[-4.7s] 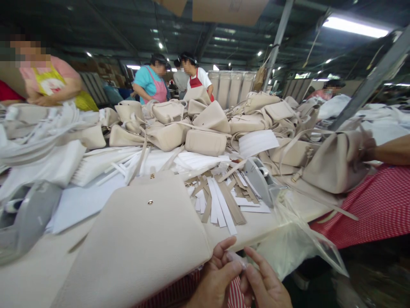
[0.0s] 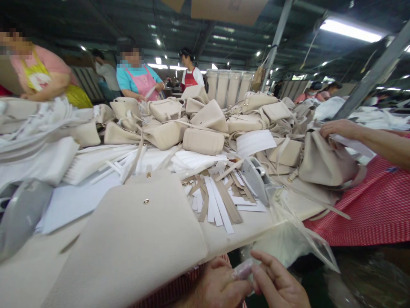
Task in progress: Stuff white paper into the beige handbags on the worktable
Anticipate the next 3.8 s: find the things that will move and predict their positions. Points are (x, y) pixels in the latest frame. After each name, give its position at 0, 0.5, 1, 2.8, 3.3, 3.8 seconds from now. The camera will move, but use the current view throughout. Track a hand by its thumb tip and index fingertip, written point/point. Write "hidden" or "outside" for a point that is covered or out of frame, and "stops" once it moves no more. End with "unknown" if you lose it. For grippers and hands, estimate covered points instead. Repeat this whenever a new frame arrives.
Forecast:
beige handbag with gold clasp: (133, 241) (133, 241) (133, 241) (133, 241) (146, 209) (145, 205)
left hand: (244, 296)/(258, 293) outside outside unknown

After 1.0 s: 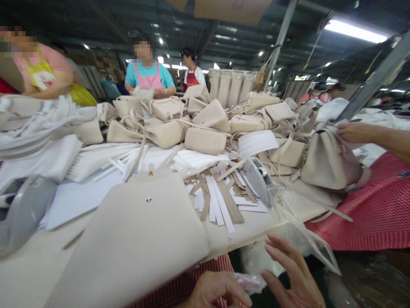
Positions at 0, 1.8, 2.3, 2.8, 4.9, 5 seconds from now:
beige handbag with gold clasp: (136, 240) (136, 240) (148, 207) (146, 202) (148, 195) (151, 189)

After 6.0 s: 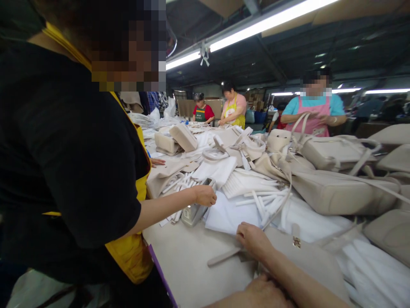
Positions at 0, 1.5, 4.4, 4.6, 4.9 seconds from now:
beige handbag with gold clasp: (304, 274) outside outside outside outside
thin white paper sheet: (232, 216) (242, 227) outside outside outside
left hand: (275, 257)/(274, 248) (266, 253)/(265, 250) outside outside outside
right hand: (239, 232)/(240, 237) (272, 262)/(275, 270) unknown

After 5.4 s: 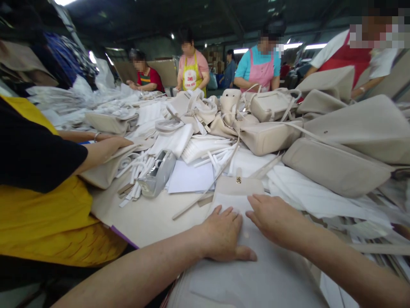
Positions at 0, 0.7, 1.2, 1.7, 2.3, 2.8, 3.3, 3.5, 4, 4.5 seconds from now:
beige handbag with gold clasp: (242, 248) (238, 244) (238, 239) (237, 241) (235, 239) (235, 239) (236, 239) (236, 239) (237, 236) (238, 235)
thin white paper sheet: (247, 265) (238, 256) (238, 252) (235, 253) (232, 251) (231, 250) (234, 252) (234, 252) (234, 249) (238, 248)
left hand: (263, 262)/(248, 219) (246, 255)/(237, 218) (252, 225)/(245, 213) (240, 223)/(233, 209) (239, 225)/(229, 207) (233, 212)/(217, 201) (239, 214)/(232, 210) (238, 218)/(230, 210) (237, 224)/(229, 210) (236, 227)/(225, 213)
right hand: (249, 215)/(249, 210) (243, 223)/(242, 211) (244, 224)/(239, 212) (251, 216)/(245, 210) (249, 217)/(245, 215) (249, 216)/(246, 216) (250, 216)/(245, 216) (249, 217)/(245, 216) (250, 217)/(246, 216) (251, 217)/(250, 219)

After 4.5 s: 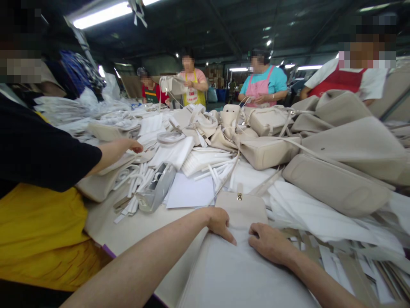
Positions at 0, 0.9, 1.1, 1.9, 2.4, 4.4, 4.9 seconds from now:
beige handbag with gold clasp: (240, 258) (241, 258) (241, 258) (243, 261) (244, 263) (239, 235) (239, 230)
thin white paper sheet: (240, 274) (243, 273) (242, 274) (244, 279) (249, 281) (242, 248) (247, 244)
left hand: (238, 250)/(226, 232) (230, 243)/(224, 226) (230, 243)/(225, 226) (259, 254)/(247, 225) (264, 282)/(248, 235) (243, 272)/(253, 251) (245, 265)/(252, 251)
right hand: (254, 238)/(252, 240) (260, 225)/(265, 240) (262, 226)/(266, 238) (258, 238)/(271, 248) (259, 234)/(268, 248) unknown

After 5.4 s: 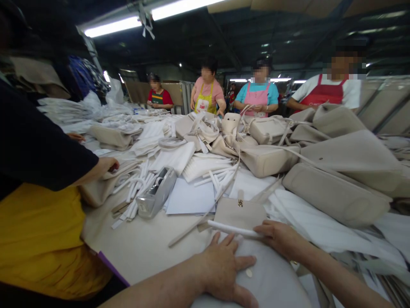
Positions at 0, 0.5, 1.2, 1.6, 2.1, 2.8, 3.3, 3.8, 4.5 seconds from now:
beige handbag with gold clasp: (247, 264) (248, 263) (250, 261) (250, 272) (251, 282) (243, 279) (242, 284) stops
thin white paper sheet: (259, 278) (261, 278) (262, 284) (263, 287) (262, 298) (242, 306) outside outside outside
rolled white paper stick: (236, 230) (239, 235) (248, 242) stops
right hand: (268, 240)/(256, 239) (274, 245)/(267, 253) (243, 198)/(246, 195) (248, 216)/(248, 220) (263, 232)/(258, 221) (253, 273)/(256, 281) (253, 271)/(256, 281) (251, 272)/(257, 281) (256, 270)/(256, 276)

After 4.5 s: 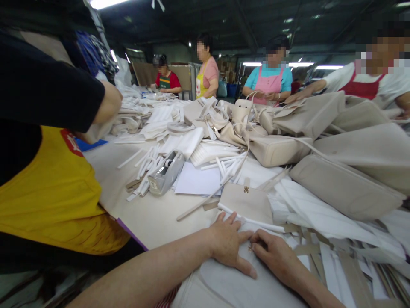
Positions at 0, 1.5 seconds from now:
left hand: (261, 282)/(256, 234) (262, 266)/(256, 233)
right hand: (255, 244)/(255, 249) (258, 254)/(252, 266)

